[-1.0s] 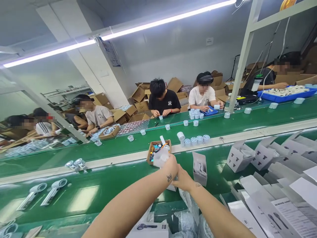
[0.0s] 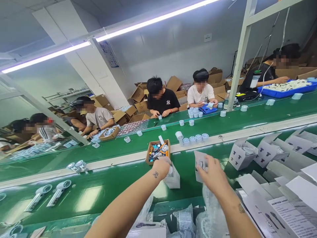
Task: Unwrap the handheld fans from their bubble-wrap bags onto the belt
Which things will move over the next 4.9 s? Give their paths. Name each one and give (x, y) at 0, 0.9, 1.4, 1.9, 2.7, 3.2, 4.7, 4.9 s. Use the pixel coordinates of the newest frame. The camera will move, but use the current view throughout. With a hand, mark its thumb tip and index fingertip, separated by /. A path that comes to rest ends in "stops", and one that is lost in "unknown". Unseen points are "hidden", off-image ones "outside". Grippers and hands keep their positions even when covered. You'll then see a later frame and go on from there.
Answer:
white fan box: (171, 179) (174, 175) (174, 175) (178, 169) (183, 169) stops
bubble-wrapped handheld fan: (163, 171) (176, 174) (174, 173) (179, 166) hidden hidden hidden hidden
white fan box: (201, 165) (210, 158) (216, 163) stops
light blue handheld fan: (96, 233) (96, 233) (96, 233) outside (172, 204) outside outside outside
right hand: (196, 169)/(199, 160) (219, 156)/(220, 152) (178, 177)/(177, 172) (181, 172)/(182, 162) (169, 194)/(167, 202) outside unknown

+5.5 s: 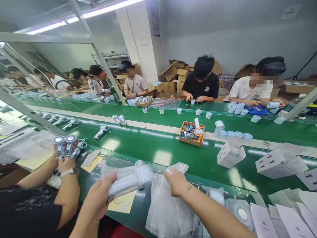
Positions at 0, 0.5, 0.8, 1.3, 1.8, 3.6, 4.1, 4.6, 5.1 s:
light blue handheld fan: (130, 180) (202, 136) (213, 137) (230, 139) (246, 140) stops
bubble-wrap bag: (126, 180) (192, 142) (203, 140) hidden hidden hidden hidden hidden hidden
white fan box: (170, 172) (197, 158) (210, 148) (211, 148) (242, 154) stops
white fan box: hidden hidden hidden (265, 226) outside (191, 149) (198, 148) (197, 151) (199, 151)
bubble-wrapped handheld fan: hidden hidden hidden (243, 214) (243, 222) hidden (198, 138) (198, 140) (195, 138)
left hand: (121, 175)/(117, 178) (186, 140)/(185, 141) (211, 148)/(213, 147) (203, 150)/(206, 147) (243, 231)/(232, 210) unknown
right hand: (175, 200)/(165, 175) (201, 161)/(200, 147) (203, 159)/(201, 148) (222, 160)/(217, 143) (279, 212)/(275, 209) (192, 152)/(192, 139) (193, 142)/(191, 136) (195, 144)/(195, 138) (195, 148)/(194, 144)

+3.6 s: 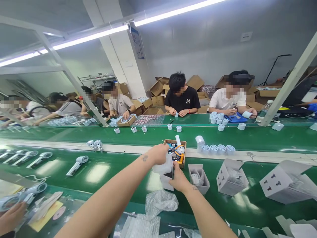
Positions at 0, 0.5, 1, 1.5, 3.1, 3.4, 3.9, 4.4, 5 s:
white fan box: (167, 180) (170, 180) (173, 182) (176, 181) (182, 178) (184, 173) (184, 164) (202, 160) (202, 160)
bubble-wrapped handheld fan: hidden (173, 166) (174, 168) (172, 164) (180, 170) (182, 172) (182, 162) (185, 167) hidden
light blue handheld fan: (106, 218) (106, 218) (106, 218) (106, 218) (106, 218) (106, 218) (106, 218) (106, 218) (118, 230)
bubble-wrap bag: (161, 202) (161, 202) (161, 202) (161, 202) (161, 202) (161, 202) (161, 202) (142, 219) outside
right hand: (170, 182)/(170, 164) (167, 172)/(167, 163) (171, 173)/(173, 164) (174, 177)/(173, 171) (183, 181)/(180, 176) (181, 172)/(177, 168) (183, 166)/(182, 161) (162, 213)/(167, 207) (146, 220)/(153, 224)

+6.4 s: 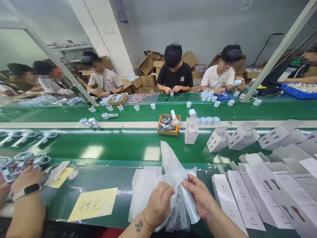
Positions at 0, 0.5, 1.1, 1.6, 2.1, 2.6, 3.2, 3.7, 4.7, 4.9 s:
light blue handheld fan: (187, 198) (208, 224) (187, 172) (203, 164) hidden hidden hidden hidden hidden hidden
bubble-wrap bag: (173, 169) (210, 223) (189, 169) (206, 162) (238, 181) hidden hidden hidden hidden hidden
white fan box: (227, 202) (227, 202) (231, 206) (217, 186) (242, 189) (243, 188) (201, 130) (215, 131) stops
white fan box: (245, 198) (245, 198) (245, 198) (245, 198) (245, 198) (245, 198) (245, 198) (220, 172) (220, 172) (221, 177)
bubble-wrapped handheld fan: hidden hidden hidden hidden hidden (204, 177) (204, 177) (193, 179) (226, 169) (224, 177)
left hand: (169, 191)/(177, 191) (191, 219)/(191, 217) (178, 160)/(174, 163) (193, 156)/(188, 155) (229, 196)/(227, 181) (220, 207)/(220, 197) (182, 136)/(183, 138) (199, 214)/(202, 214) (214, 176)/(214, 170) (217, 203)/(216, 183)
right hand: (182, 181)/(182, 176) (219, 219)/(225, 237) (220, 192)/(218, 177) (217, 193)/(218, 172) (215, 194)/(223, 180) (231, 199)/(228, 185) (232, 185)/(221, 169) (223, 183)/(224, 171) (211, 182)/(213, 169) (217, 191)/(217, 172)

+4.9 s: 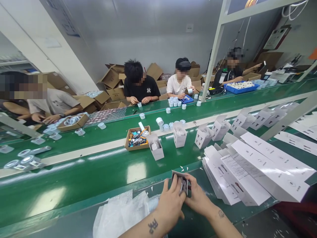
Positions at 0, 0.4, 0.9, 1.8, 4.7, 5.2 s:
white fan box: (182, 184) (144, 165) (129, 157) stops
bubble-wrapped handheld fan: (182, 184) (156, 171) (128, 157) (128, 157) hidden hidden
white fan box: (220, 182) (216, 170) (189, 171) (172, 182) hidden hidden
bubble-wrapped handheld fan: (154, 208) (154, 208) (153, 201) (152, 188) hidden hidden
left hand: (188, 211)/(186, 189) (147, 171)/(148, 170) unknown
right hand: (185, 198)/(182, 179) (219, 159)/(215, 158) (184, 168)/(185, 170) (176, 197)/(162, 176) unknown

